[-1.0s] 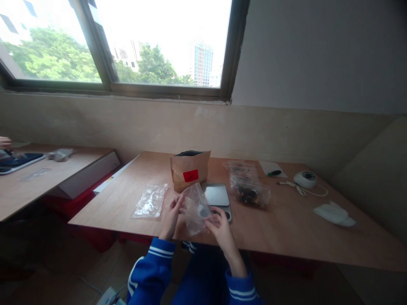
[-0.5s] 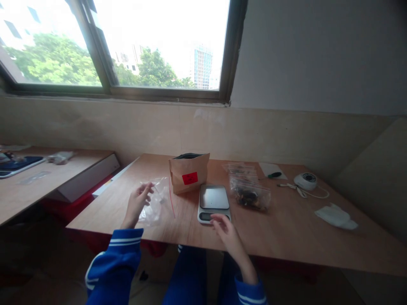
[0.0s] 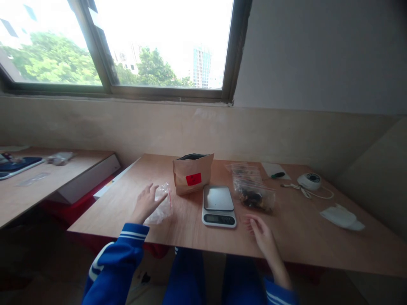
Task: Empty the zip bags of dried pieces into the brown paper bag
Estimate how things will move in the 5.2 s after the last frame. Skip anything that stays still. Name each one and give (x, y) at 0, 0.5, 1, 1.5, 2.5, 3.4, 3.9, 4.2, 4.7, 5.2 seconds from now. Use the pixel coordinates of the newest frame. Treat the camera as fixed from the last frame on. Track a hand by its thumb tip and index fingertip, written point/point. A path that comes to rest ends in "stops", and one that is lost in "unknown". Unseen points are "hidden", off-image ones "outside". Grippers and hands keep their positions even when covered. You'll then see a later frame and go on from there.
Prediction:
clear zip bag with red seal: (160, 203) (156, 202) (154, 206) stops
clear zip bag of dried pieces: (257, 198) (257, 198) (257, 198) (254, 197) (204, 222) (213, 228) (221, 225) (219, 225) (207, 222) (199, 209)
left hand: (164, 193)/(157, 186) (155, 192)/(156, 186) (159, 206)/(160, 197) (162, 196)/(160, 195) (211, 224)/(215, 229) (207, 230)/(207, 248) (204, 224)/(214, 220) (203, 223)/(217, 227) (195, 220)/(202, 223) (191, 203)/(195, 204)
right hand: (250, 218)/(245, 217) (249, 218)/(245, 217) (256, 216)/(251, 214) (256, 188)/(254, 189) (210, 226)/(203, 225) (232, 216)/(232, 224) (241, 217)/(240, 219) (234, 224)/(236, 211) (216, 221)/(211, 205) (196, 212)/(193, 195)

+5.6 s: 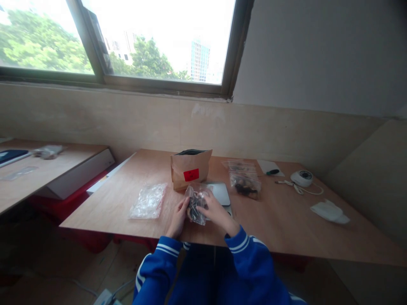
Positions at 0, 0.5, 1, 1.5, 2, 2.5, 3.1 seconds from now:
clear zip bag of dried pieces: (198, 205) (196, 202) (195, 203) (189, 201) (187, 197) (186, 197) hidden
bunch of dark dried pieces: hidden (197, 202) (198, 202) (198, 198) (203, 149) (190, 152) hidden
left hand: (190, 199)/(194, 200) (187, 198)/(191, 198) (186, 198)/(191, 199) (183, 197)/(189, 193) (181, 198)/(184, 197) (180, 199)/(182, 199) unknown
right hand: (197, 207)/(194, 194) (193, 204)/(189, 196) (200, 197)/(199, 192) (200, 192)/(198, 183) (206, 144)/(207, 136) (193, 153)/(187, 148) (194, 156)/(190, 156)

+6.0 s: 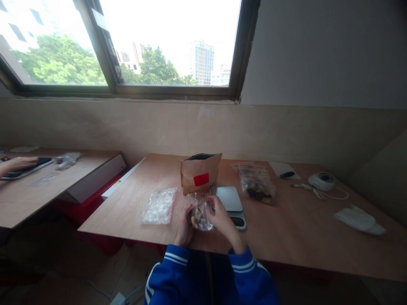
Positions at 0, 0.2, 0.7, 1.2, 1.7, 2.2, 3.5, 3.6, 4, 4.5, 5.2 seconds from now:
clear zip bag of dried pieces: (201, 213) (200, 214) (196, 209) (195, 208) (203, 211) (209, 212) (211, 217) (211, 217) (208, 218) (207, 217) (202, 212)
left hand: (192, 204)/(197, 203) (193, 205)/(197, 206) (189, 205)/(191, 204) (188, 206)/(190, 204) (195, 219)/(199, 201) (202, 217)/(200, 204) (200, 210)/(201, 210) (199, 209)/(200, 210) (197, 208)/(198, 208) (197, 207)/(197, 207) (194, 207)/(195, 207)
right hand: (206, 208)/(206, 199) (209, 208)/(209, 201) (225, 193)/(222, 185) (208, 159)/(201, 154) (215, 208)/(216, 206) (215, 212)/(215, 210) (204, 219)/(210, 205) (203, 220)/(210, 207) (200, 224)/(208, 206) (200, 224)/(206, 213) (202, 219)/(209, 212)

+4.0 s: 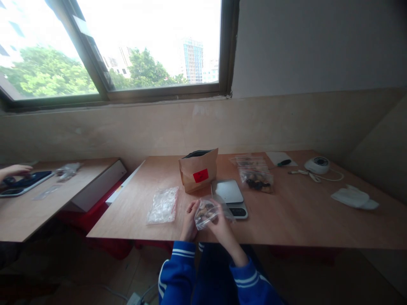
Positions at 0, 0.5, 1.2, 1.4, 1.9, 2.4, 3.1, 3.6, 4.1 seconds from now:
clear zip bag of dried pieces: (211, 212) (210, 211) (204, 207) (204, 205) (200, 205) (202, 204) (201, 204) (211, 208) (206, 215)
bunch of tan and dark dried pieces: (211, 215) (211, 217) (208, 210) (211, 208) (222, 185) (200, 150) hidden hidden hidden
left hand: (199, 203)/(200, 204) (199, 203)/(199, 202) (196, 203)/(197, 203) (197, 204)/(198, 202) (197, 206)/(196, 200) (196, 207)/(194, 201) (196, 206)/(195, 203) (199, 205)/(200, 205) (187, 209)/(190, 208)
right hand: (203, 218)/(209, 201) (203, 217)/(207, 207) (204, 213)/(210, 206) (207, 210)/(213, 205) (218, 185)/(225, 185) (199, 154)/(200, 150) (218, 164)/(211, 162) (216, 208)/(227, 203) (217, 214)/(219, 204)

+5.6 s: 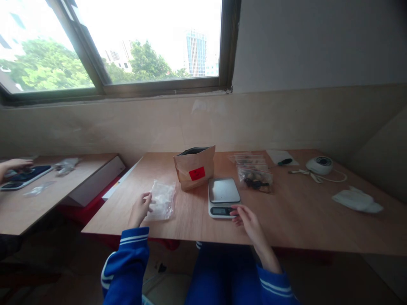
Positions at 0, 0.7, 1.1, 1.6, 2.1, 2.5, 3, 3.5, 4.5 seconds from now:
clear zip bag of dried pieces: (255, 176) (254, 177) (257, 179) (221, 218) (214, 222) (212, 224) (238, 224) (226, 219) (208, 204)
left hand: (152, 194)/(152, 194) (165, 203)/(166, 198) (192, 217)/(195, 213) (224, 222)/(230, 224) (218, 221)/(220, 230) (213, 222)/(217, 231) (215, 228)/(217, 246) (213, 217)/(214, 205) (196, 197)/(201, 196)
right hand: (237, 205)/(232, 207) (258, 171)/(254, 169) (263, 174)/(264, 177) (232, 213)/(228, 218) (216, 226)/(218, 235) (214, 226)/(218, 233) (257, 207)/(256, 209) (239, 209)/(241, 206) (205, 205)/(200, 198)

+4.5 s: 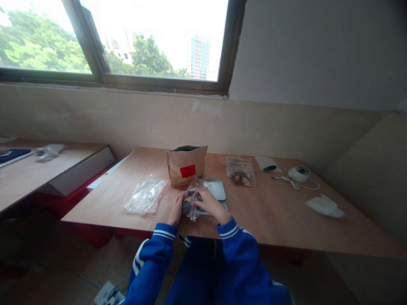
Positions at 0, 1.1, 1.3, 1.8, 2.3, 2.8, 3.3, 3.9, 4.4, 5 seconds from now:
bunch of brown dried slices: (196, 197) (207, 177) (207, 145) (190, 147) hidden hidden hidden hidden hidden hidden
small bunch of brown dried pieces: hidden hidden hidden hidden hidden hidden (196, 213) (201, 211) stops
right hand: (192, 202)/(188, 195) (204, 178)/(205, 170) (200, 149)/(203, 142) (189, 151)/(186, 143) (189, 154)/(186, 144) (194, 203)/(192, 198) (188, 214)/(192, 199) (193, 212)/(195, 205) (201, 209)/(206, 204) (201, 205)/(202, 205)

